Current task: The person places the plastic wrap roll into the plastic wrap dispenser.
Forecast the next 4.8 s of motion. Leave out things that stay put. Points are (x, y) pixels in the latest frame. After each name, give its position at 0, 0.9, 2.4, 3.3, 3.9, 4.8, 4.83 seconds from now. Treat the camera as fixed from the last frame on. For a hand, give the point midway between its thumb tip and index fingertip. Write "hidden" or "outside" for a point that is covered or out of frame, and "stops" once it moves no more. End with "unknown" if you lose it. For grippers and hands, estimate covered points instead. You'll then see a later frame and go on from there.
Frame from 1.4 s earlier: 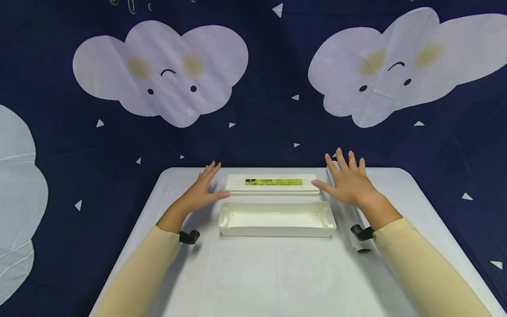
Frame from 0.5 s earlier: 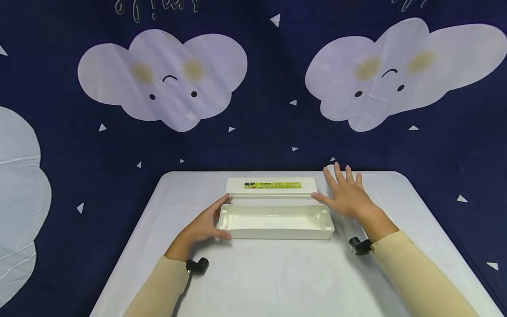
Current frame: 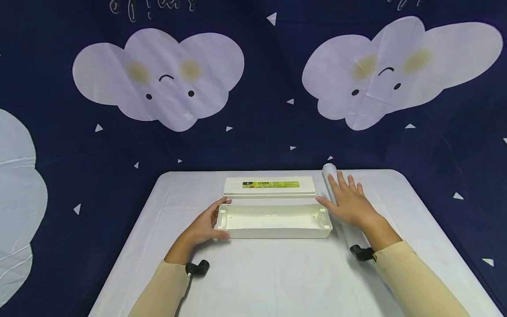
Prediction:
plastic wrap roll: (342, 210) (342, 210) (341, 202) (342, 203) (340, 199) (331, 191) (330, 191)
right hand: (325, 186) (346, 190) (343, 203) (345, 202) (345, 198) (335, 191) (334, 191)

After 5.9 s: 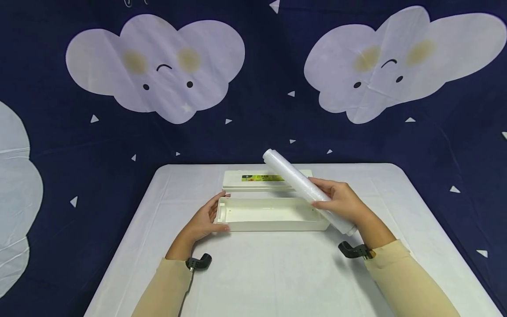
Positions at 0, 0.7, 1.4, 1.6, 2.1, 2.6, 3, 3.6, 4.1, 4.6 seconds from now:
plastic wrap roll: (309, 191) (293, 197) (283, 202) (281, 203) (279, 206) (276, 208) stops
right hand: (311, 192) (297, 199) (287, 204) (286, 205) (283, 207) (282, 209) (279, 210) stops

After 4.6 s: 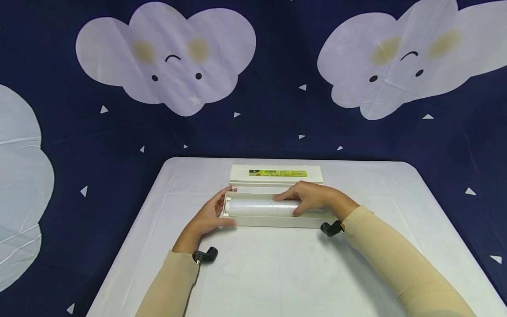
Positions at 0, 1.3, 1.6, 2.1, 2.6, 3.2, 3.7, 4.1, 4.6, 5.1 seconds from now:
right hand: (284, 209) (284, 208) (287, 205) (301, 196) (323, 189) (330, 203) stops

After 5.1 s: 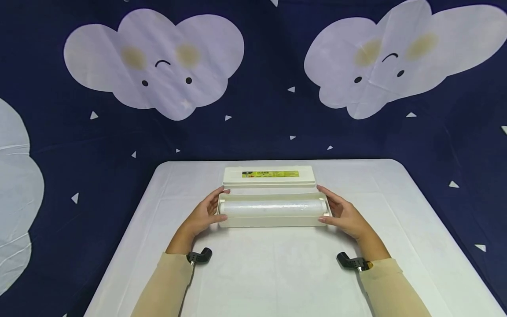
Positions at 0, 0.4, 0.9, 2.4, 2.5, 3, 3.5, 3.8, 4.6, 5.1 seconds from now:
left hand: (226, 201) (219, 185) (218, 171) (234, 174) (234, 175) (234, 177) (235, 177) (234, 176) (231, 178) (229, 179)

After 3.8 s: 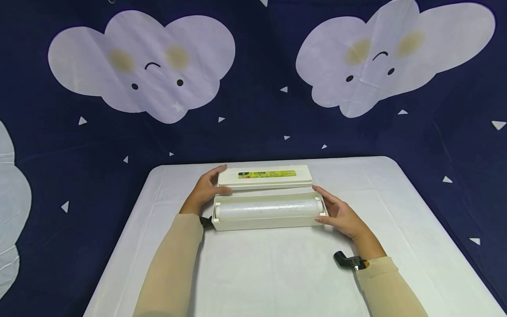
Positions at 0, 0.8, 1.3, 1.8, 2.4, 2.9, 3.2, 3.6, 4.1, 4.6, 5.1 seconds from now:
white dispenser lid with yellow-green label: (266, 175) (264, 175) (263, 176) (264, 173) (264, 174) (263, 175) (264, 175) (265, 177) (265, 182) (267, 188) (268, 194)
left hand: (229, 178) (226, 180) (224, 181) (223, 180) (222, 180) (220, 182) (221, 183) (222, 185) (220, 190) (220, 196) (221, 203)
right hand: (316, 204) (316, 204) (316, 204) (326, 180) (308, 173) (305, 172) (306, 172) (310, 175) (312, 180) (314, 186) (316, 193)

